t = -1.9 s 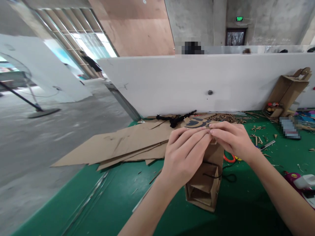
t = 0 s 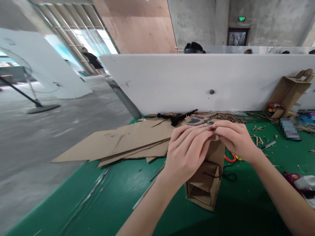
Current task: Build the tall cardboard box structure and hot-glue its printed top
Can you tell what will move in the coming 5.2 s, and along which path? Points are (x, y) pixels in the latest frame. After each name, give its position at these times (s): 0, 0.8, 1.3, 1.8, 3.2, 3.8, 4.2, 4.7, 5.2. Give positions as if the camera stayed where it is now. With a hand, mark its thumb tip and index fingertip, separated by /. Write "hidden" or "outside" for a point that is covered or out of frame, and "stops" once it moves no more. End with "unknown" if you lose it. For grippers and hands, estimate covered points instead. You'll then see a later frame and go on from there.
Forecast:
tall cardboard box structure with printed top: (205, 166) (203, 163) (210, 157) (211, 147) (210, 140) (211, 140) stops
left hand: (207, 137)/(214, 136) (176, 134)/(198, 117) (194, 143)/(202, 116) (201, 141)/(198, 116) (223, 153)/(211, 129) (224, 156)/(213, 131) (222, 154)/(214, 132) (222, 154)/(215, 132) (223, 157)/(216, 131)
right hand: (218, 133)/(213, 138) (225, 127)/(220, 122) (225, 124)/(218, 117) (232, 119)/(225, 110) (223, 138)/(212, 142) (220, 138)/(223, 147) (220, 133)/(227, 146) (218, 135)/(224, 148) (224, 141)/(214, 135)

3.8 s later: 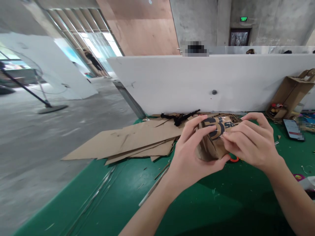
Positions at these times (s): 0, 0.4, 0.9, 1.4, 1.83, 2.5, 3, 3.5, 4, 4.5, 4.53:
tall cardboard box structure with printed top: (216, 139) (216, 140) (216, 140) (217, 140) (213, 142) (200, 151) (198, 153) (216, 135) (220, 133) (216, 133) (216, 133)
left hand: (227, 154)/(218, 130) (226, 153)/(219, 131) (226, 153)/(219, 131) (227, 156)/(221, 130) (223, 168)/(232, 129) (214, 163)/(230, 150) (214, 160)/(229, 148) (233, 139)/(235, 118) (231, 143)/(229, 119) (229, 140)/(225, 118) (229, 140)/(225, 118)
right hand: (224, 137)/(227, 146) (224, 133)/(231, 144) (222, 134)/(228, 147) (229, 140)/(218, 134) (229, 141)/(222, 142) (224, 148)/(223, 157) (224, 149)/(225, 156) (237, 124)/(231, 125) (233, 129)/(228, 133) (228, 127)/(224, 131) (228, 127)/(224, 131)

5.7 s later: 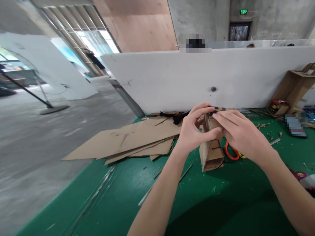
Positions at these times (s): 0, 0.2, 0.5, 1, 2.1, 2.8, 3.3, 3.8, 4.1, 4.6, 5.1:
tall cardboard box structure with printed top: (212, 140) (212, 140) (212, 134) (203, 131) (206, 130) (207, 130) stops
left hand: (222, 130)/(217, 111) (222, 129)/(217, 111) (208, 119)/(203, 104) (199, 119)/(191, 108) (203, 118)/(204, 108) (202, 117)/(204, 108) (202, 118)/(203, 106) (205, 119)/(202, 103) (204, 121)/(205, 105) (205, 124)/(214, 115) (206, 124)/(214, 114)
right hand: (221, 128)/(212, 119) (221, 127)/(211, 119) (233, 124)/(221, 102) (233, 147)/(230, 135) (211, 113)/(202, 106) (210, 114)/(200, 107) (209, 115)/(198, 106) (209, 116)/(198, 109) (213, 114)/(200, 114) (213, 113)/(212, 120) (214, 115)/(212, 121)

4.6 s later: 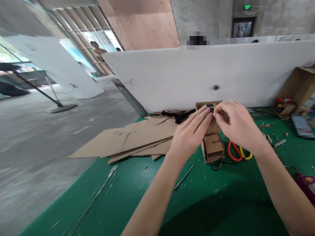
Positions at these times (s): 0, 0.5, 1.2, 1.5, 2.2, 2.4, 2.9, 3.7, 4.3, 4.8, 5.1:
tall cardboard box structure with printed top: (212, 132) (211, 133) (211, 131) (208, 131) (208, 131) (208, 132) (210, 133) (211, 136) (211, 139) stops
left hand: (207, 125)/(217, 115) (208, 125)/(217, 114) (200, 122)/(211, 111) (201, 110)/(203, 115) (202, 112)/(201, 119) (202, 111)/(201, 120) (206, 110)/(204, 118) (204, 117)/(213, 113) (201, 118)/(209, 111) (204, 119)/(212, 113) (206, 118)/(212, 113)
right hand: (216, 113)/(214, 120) (217, 114)/(215, 121) (213, 116)/(218, 139) (210, 111)/(214, 123) (206, 112)/(209, 129) (207, 112)/(208, 129) (210, 108)/(211, 124) (212, 106)/(212, 124) (206, 131)/(217, 141) (220, 119)/(210, 112) (219, 118)/(209, 113)

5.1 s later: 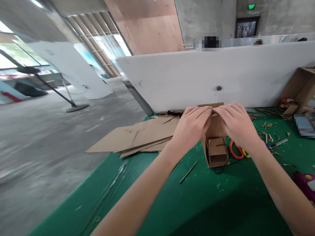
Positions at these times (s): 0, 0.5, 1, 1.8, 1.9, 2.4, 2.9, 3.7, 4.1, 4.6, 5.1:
tall cardboard box structure with printed top: (214, 134) (213, 135) (214, 135) (218, 135) (218, 135) (217, 136) (217, 136) (218, 137) (218, 136) (218, 136) (220, 134)
left hand: (209, 116)/(215, 112) (209, 116)/(216, 114) (206, 122)/(218, 115) (210, 121)/(216, 116) (210, 122)/(216, 117) (210, 121)/(219, 116) (212, 121)/(219, 119) (214, 122)/(221, 119) (210, 121)/(222, 118) (212, 129)/(213, 104) (224, 142)/(222, 109)
right hand: (220, 116)/(212, 111) (220, 117)/(212, 113) (221, 117)/(213, 116) (221, 118)/(214, 118) (221, 119)/(214, 119) (221, 118)/(215, 119) (219, 119)/(214, 121) (218, 120)/(216, 123) (217, 120)/(216, 122) (218, 121)/(217, 122) (221, 119)/(219, 122)

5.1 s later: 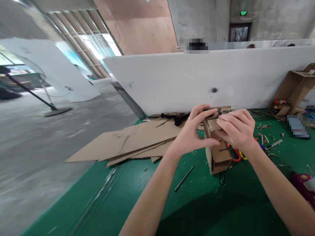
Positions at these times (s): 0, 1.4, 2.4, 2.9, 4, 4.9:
tall cardboard box structure with printed top: (218, 139) (208, 126) (215, 150) (216, 147) (212, 131) (212, 134)
left hand: (222, 147)/(219, 113) (210, 137)/(202, 113) (206, 127)/(204, 111) (202, 115)/(205, 115) (213, 139)/(205, 114) (210, 158)/(207, 118)
right hand: (218, 123)/(216, 126) (234, 106)/(228, 100) (220, 116)/(216, 111) (218, 117)/(213, 112) (227, 109)/(220, 104) (224, 129)/(221, 116)

